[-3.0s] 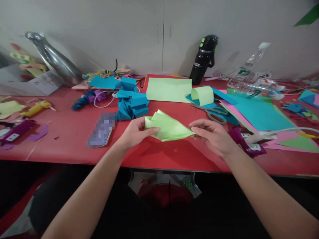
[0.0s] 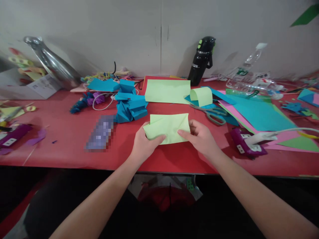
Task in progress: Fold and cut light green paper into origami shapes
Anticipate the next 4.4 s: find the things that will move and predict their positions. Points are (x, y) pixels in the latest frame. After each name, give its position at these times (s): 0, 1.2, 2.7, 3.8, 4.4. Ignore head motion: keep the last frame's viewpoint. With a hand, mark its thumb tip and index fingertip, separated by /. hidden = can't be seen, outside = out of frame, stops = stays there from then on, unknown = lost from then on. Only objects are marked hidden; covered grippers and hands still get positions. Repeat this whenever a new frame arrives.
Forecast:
folded light green origami paper: (168, 128) (169, 137) (181, 130) (181, 132) (181, 133)
left hand: (165, 135)/(158, 125) (168, 134)/(169, 139) (173, 138)/(175, 130) (168, 139)/(175, 131) (171, 138)/(176, 135)

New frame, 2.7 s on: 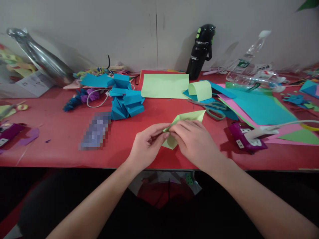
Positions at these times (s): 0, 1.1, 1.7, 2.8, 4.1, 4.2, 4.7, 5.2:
folded light green origami paper: (177, 126) (177, 128) (177, 129) (176, 137) (174, 128) (174, 127) (166, 124) (171, 123)
left hand: (169, 135)/(171, 126) (164, 135)/(171, 127) (168, 135)/(172, 131) (168, 134)/(167, 124) (161, 131)/(160, 121) (155, 128)/(156, 118) (150, 123)/(152, 116) (156, 126)/(155, 122)
right hand: (173, 133)/(171, 136) (174, 132)/(171, 137) (175, 133)/(171, 137) (174, 133)/(168, 135) (175, 132)/(173, 118) (177, 131)/(180, 108) (176, 153)/(179, 109) (179, 126)/(176, 123)

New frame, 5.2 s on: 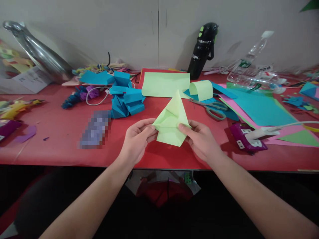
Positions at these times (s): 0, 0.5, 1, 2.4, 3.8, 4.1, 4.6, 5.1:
folded light green origami paper: (172, 122) (167, 131) (166, 142) (166, 143) (169, 141) (168, 141) (171, 133) (168, 133)
left hand: (157, 125)/(156, 121) (154, 128)/(156, 120) (156, 133)/(161, 134) (158, 132)/(161, 127) (157, 131)/(158, 129) (157, 130)/(158, 128) (157, 130)/(158, 128) (154, 129)/(155, 127)
right hand: (180, 125)/(177, 123) (177, 144)/(175, 115) (177, 143)/(184, 144) (172, 148)/(165, 127) (177, 152)/(172, 128) (173, 147)/(172, 128) (164, 154)/(154, 137) (162, 157)/(160, 136)

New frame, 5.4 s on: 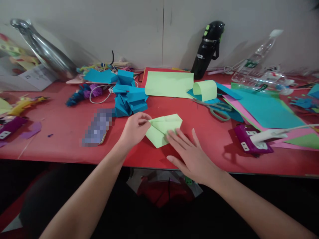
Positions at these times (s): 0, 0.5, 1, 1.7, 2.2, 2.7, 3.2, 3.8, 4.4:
folded light green origami paper: (162, 129) (178, 131) (181, 140) (182, 146) (180, 147) (181, 156) (175, 131) (174, 126) (178, 119)
left hand: (150, 124)/(151, 121) (156, 122)/(160, 114) (159, 124)/(167, 122) (162, 130)/(176, 127) (163, 130)/(171, 126) (163, 130)/(170, 130) (167, 126)/(163, 117) (172, 127)/(172, 126) (168, 128)/(166, 121)
right hand: (170, 156)/(167, 134) (195, 126)/(186, 120) (189, 133)/(181, 125) (183, 139)/(182, 135) (184, 140)/(184, 144) (181, 146)/(180, 150) (188, 140)/(185, 143) (186, 139)/(180, 138) (178, 142)/(176, 136)

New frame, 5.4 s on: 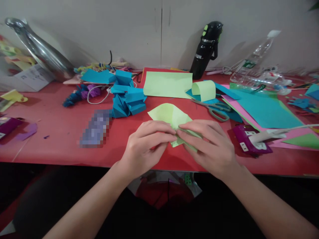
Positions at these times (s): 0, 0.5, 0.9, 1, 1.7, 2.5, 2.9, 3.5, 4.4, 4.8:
folded light green origami paper: (172, 119) (176, 123) (173, 121) (178, 121) (181, 121) (180, 123) (180, 122) (176, 119) (171, 125) (190, 129)
left hand: (169, 137)/(180, 144) (174, 135)/(179, 145) (167, 134)/(167, 141) (168, 137)/(168, 143) (169, 139)/(166, 128) (168, 134)/(166, 133) (169, 133)/(166, 131) (166, 130)/(165, 125) (164, 131)/(161, 124) (160, 132)/(169, 130)
right hand: (185, 139)/(175, 137) (183, 137)/(175, 135) (186, 130)/(187, 110) (188, 127)/(186, 113) (186, 125)/(184, 119) (181, 129)/(181, 121) (183, 126)/(184, 121) (185, 123)/(191, 112) (174, 144)/(174, 120) (205, 117)/(195, 114)

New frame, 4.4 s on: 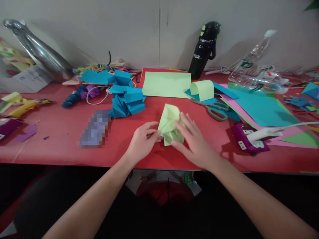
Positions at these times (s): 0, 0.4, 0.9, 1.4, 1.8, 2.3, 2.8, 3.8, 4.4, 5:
folded light green origami paper: (170, 125) (188, 128) (193, 140) (191, 140) (184, 150) (176, 139) (174, 158) (174, 164) (173, 160) (177, 163)
left hand: (163, 131)/(160, 124) (159, 132)/(168, 130) (155, 136)/(171, 134) (164, 130)/(164, 127) (163, 131)/(164, 133) (156, 124)/(157, 126) (165, 133)/(165, 137) (173, 144)/(173, 148) (168, 143)/(170, 145) (173, 149)/(177, 147)
right hand: (173, 144)/(173, 120) (203, 116)/(193, 113) (185, 142)/(180, 133) (186, 133)/(187, 129) (190, 129)/(186, 141) (187, 132)/(183, 127) (180, 156)/(182, 155) (180, 153)/(175, 144) (179, 147)/(176, 141) (178, 145)/(178, 135)

